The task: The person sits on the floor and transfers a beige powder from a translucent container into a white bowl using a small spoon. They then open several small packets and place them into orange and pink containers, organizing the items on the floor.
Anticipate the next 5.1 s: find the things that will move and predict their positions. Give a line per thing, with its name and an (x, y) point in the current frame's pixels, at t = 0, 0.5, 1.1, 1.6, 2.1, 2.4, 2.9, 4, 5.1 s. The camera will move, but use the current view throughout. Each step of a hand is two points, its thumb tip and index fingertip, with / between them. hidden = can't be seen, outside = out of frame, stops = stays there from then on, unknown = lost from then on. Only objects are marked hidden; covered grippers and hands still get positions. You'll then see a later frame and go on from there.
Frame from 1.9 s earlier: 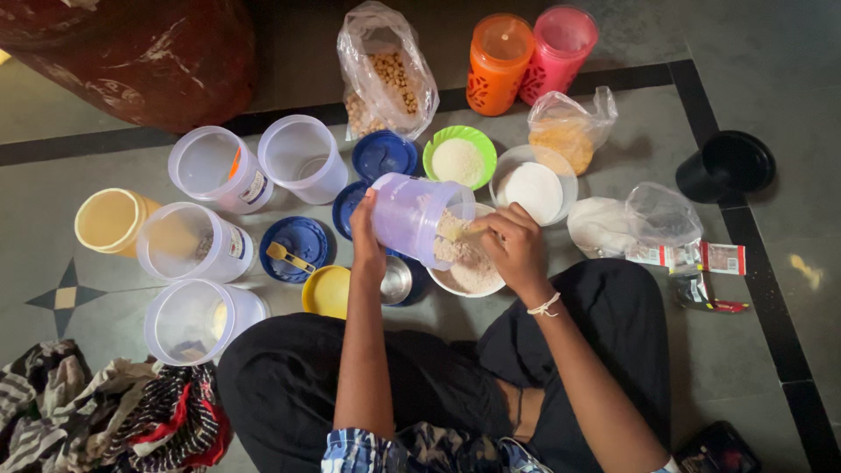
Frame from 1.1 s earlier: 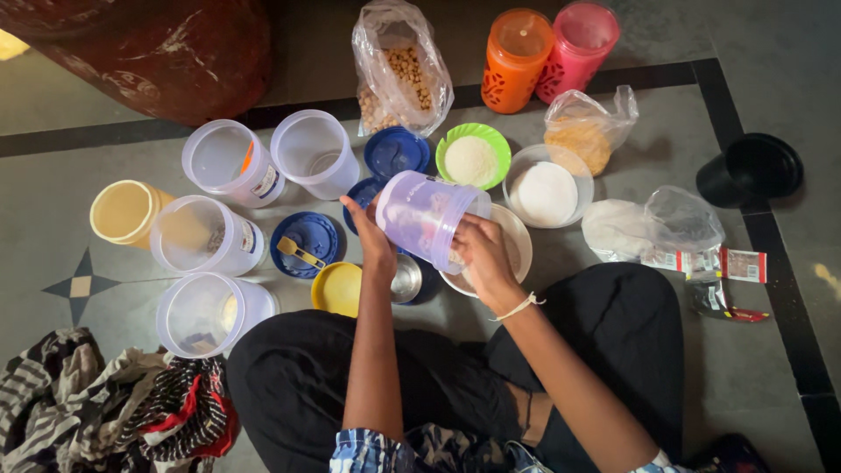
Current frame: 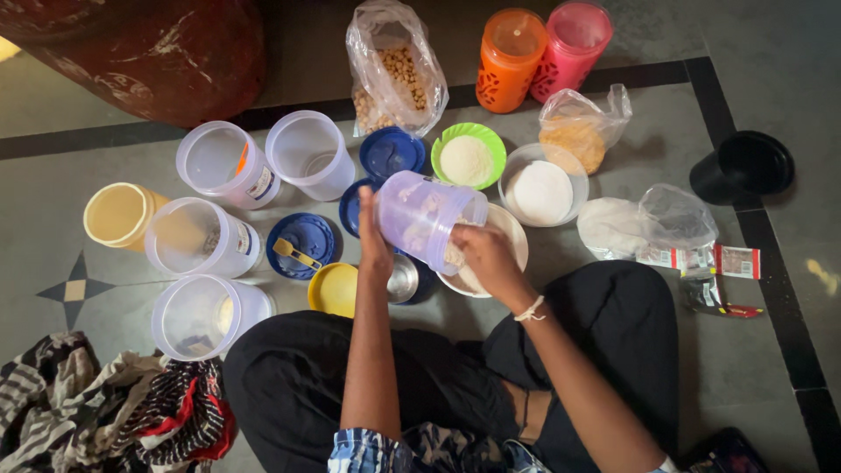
small yellow spoon: hidden hidden (454, 244) (453, 241) (452, 250) (468, 231) (477, 238) hidden (484, 243)
left hand: (359, 195)/(393, 187) (374, 194)/(394, 193) stops
right hand: (458, 243)/(449, 232) (455, 249)/(445, 235) (475, 256)/(460, 242) (473, 240)/(465, 236) (474, 256)/(461, 248) (495, 235)/(481, 226) (495, 238)/(486, 230) (456, 238)/(450, 226) (502, 245)/(490, 237)

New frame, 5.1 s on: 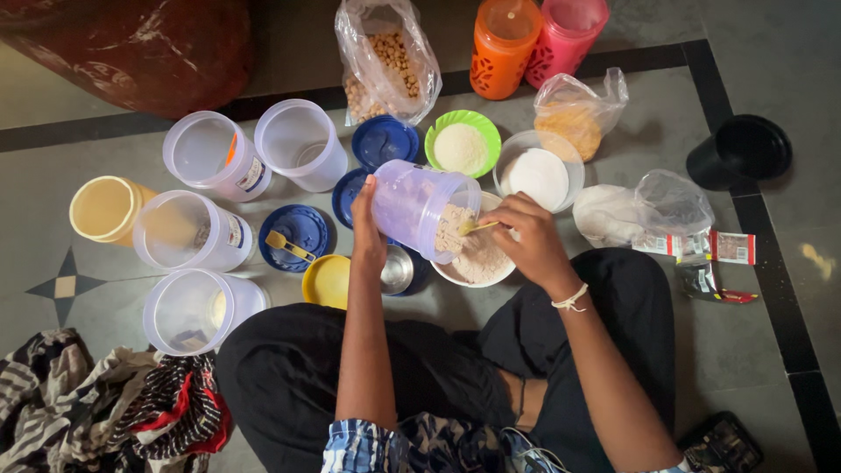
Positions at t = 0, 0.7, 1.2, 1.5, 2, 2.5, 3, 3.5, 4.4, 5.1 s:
small yellow spoon: (477, 227) (493, 232) (489, 255) (492, 233) (496, 230) (491, 245) (499, 232) (501, 219) hidden hidden
right hand: (496, 230)/(483, 221) (520, 230)/(513, 220) (504, 252)/(497, 243) (506, 237)/(502, 227) (506, 234)/(502, 224) (499, 246)/(496, 236) (506, 234)/(506, 226) (525, 212)/(522, 210) (425, 220)/(417, 210) (443, 211)/(437, 199)

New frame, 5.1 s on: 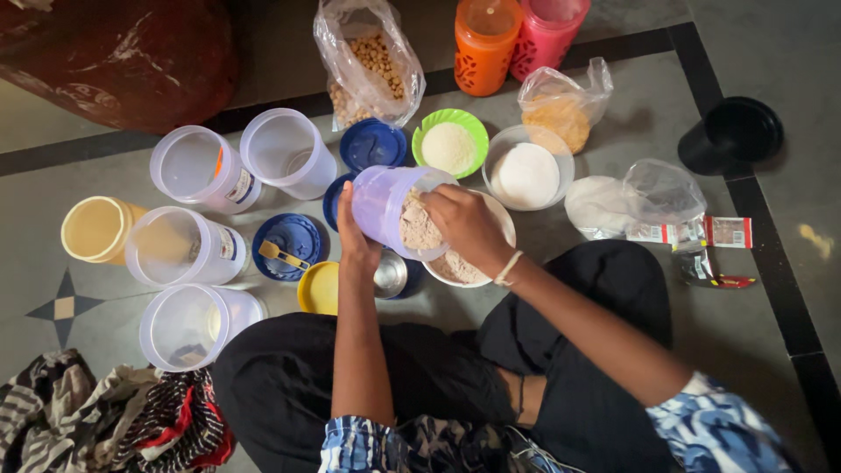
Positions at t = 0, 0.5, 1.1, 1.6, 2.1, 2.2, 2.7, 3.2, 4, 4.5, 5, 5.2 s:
translucent purple container: (406, 210) (416, 215) (425, 221) (430, 221) (432, 222) (433, 221) (437, 221) (438, 221) (453, 220) stops
small yellow spoon: hidden (442, 242) (462, 220) (478, 217) (494, 213) (495, 212) (502, 212) (498, 215) hidden hidden hidden hidden
left hand: (345, 185)/(374, 177) (358, 184)/(377, 181) (390, 198)/(389, 172) (404, 200)/(394, 170) (410, 199)/(399, 164) (408, 198)/(398, 163) (417, 203)/(399, 160) (427, 209)/(406, 163) (442, 218)/(422, 163) stops
right hand: (429, 211)/(423, 200) (462, 243)/(446, 224) (474, 230)/(469, 222) (489, 228)/(484, 213) (515, 227)/(509, 214) (517, 227)/(510, 213) (523, 223)/(516, 210) (517, 230)/(509, 218) (501, 251)/(495, 244) (504, 250)/(496, 234) (502, 246)/(502, 240) (500, 247)/(500, 240)

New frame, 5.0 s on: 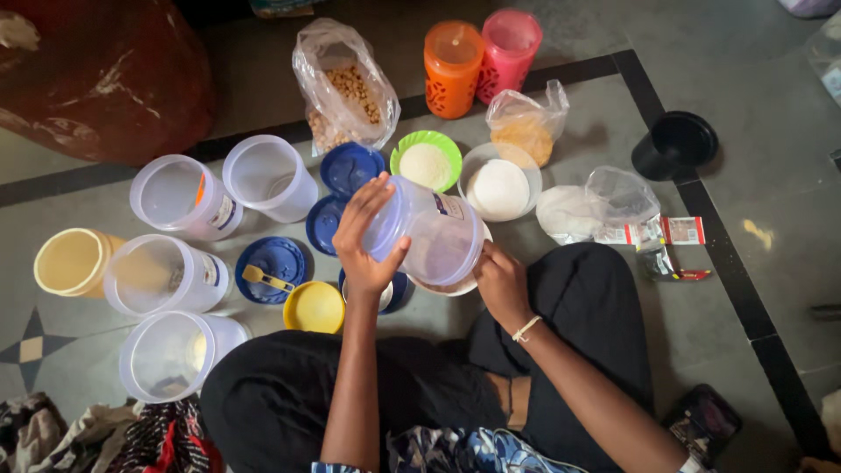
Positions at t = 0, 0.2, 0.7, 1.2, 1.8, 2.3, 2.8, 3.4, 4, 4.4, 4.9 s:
translucent purple container: (423, 230) (423, 229) (382, 218) (393, 220) (394, 220) (400, 208) (357, 207) (270, 221) (263, 207) stops
small yellow spoon: hidden hidden (482, 218) (406, 220) (375, 243) (390, 231) (344, 230) (276, 237) hidden hidden hidden
translucent purple container: (269, 179) (269, 179) (269, 179) (269, 179) (269, 179) (269, 179) (229, 160) (241, 145) stops
left hand: (414, 235)/(390, 189) (415, 234)/(392, 187) (305, 217)/(334, 186) (330, 216)/(371, 194) (327, 219)/(370, 196) (254, 241)/(272, 232) (222, 245)/(231, 229) (181, 289)/(167, 275) (192, 251)/(170, 242) (398, 258)/(399, 250) (396, 257)/(400, 238)
right hand: (476, 263)/(475, 258) (474, 264)/(473, 258) (497, 239)/(496, 234) (441, 237)/(445, 224) (438, 222)/(440, 187) (435, 218)/(424, 196) (385, 213)/(379, 192) (288, 220)/(289, 196) (454, 226)/(454, 204) (481, 243)/(485, 229) (488, 235)/(486, 228)

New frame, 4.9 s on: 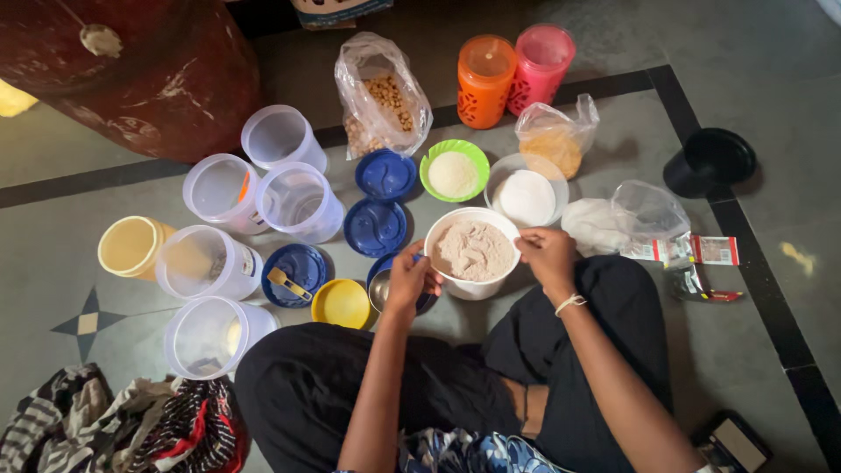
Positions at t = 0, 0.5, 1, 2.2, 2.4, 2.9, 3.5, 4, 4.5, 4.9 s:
white bowl of beige powder: (473, 250) (474, 252) (471, 245) (443, 214) (443, 214) (443, 214) (445, 213) (445, 191) (437, 180) (432, 179)
clear bowl of white powder: (526, 193) (526, 193) (526, 193) (526, 193) (526, 193) (526, 193) (526, 193) (519, 185) (509, 169) (505, 164)
plastic bag of white powder: (624, 221) (624, 221) (624, 221) (624, 221) (624, 221) (624, 221) (626, 212) (618, 195) stops
green bowl of pale grain: (455, 171) (455, 171) (455, 171) (455, 171) (455, 171) (455, 171) (455, 171) (453, 135) (449, 127) (444, 124)
left hand: (422, 258)/(427, 241) (428, 258)/(429, 241) (429, 255)/(428, 235) (400, 240)/(390, 230) (397, 240)/(386, 232) (415, 245)/(431, 249) (406, 237)/(437, 244) (405, 218)/(424, 216) (402, 216)/(418, 209) (399, 219)/(402, 214)
right hand: (513, 242)/(511, 236) (513, 248)/(512, 242) (510, 244)/(511, 237) (480, 247)/(491, 207) (482, 252)/(494, 210) (526, 240)/(545, 223) (547, 232)/(566, 223) (537, 215)/(554, 208) (524, 209)/(538, 194) (512, 210)/(534, 185)

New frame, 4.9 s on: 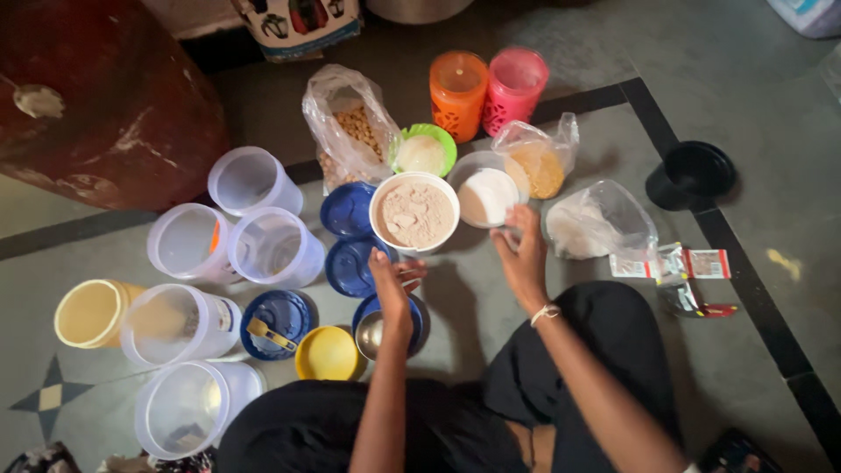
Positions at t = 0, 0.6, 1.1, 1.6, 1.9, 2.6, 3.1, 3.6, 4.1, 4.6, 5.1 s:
orange patterned container: (457, 97) (457, 97) (453, 103) (466, 98) (459, 94) (388, 282) (362, 287) (381, 280) (417, 272) (442, 282) (413, 293)
translucent orange lid: (459, 74) (459, 74) (457, 86) (479, 89) (486, 98) (535, 256) (453, 271) (447, 286) (439, 314) hidden hidden
small clear plastic packet: hidden hidden hidden hidden hidden (384, 262) (359, 266) (377, 259) (413, 253) (485, 280) (532, 237)
left hand: (379, 253)/(382, 245) (367, 259)/(369, 252) (377, 258)/(379, 254) (379, 255)/(382, 250) (386, 258)/(385, 252) (329, 294)/(368, 251) (350, 283)/(379, 243) (349, 281)/(398, 246) (363, 270)/(405, 244) (380, 270)/(419, 247) (358, 277)/(400, 250)
right hand: (495, 235)/(515, 207) (446, 124)/(436, 47) (450, 119)/(436, 77) (467, 123)/(445, 76) (464, 127)/(450, 75) (561, 300)/(533, 195) (474, 259)/(471, 258) (461, 271)/(455, 266) (500, 254)/(501, 236) (530, 269)/(521, 258) (538, 235)/(546, 230)

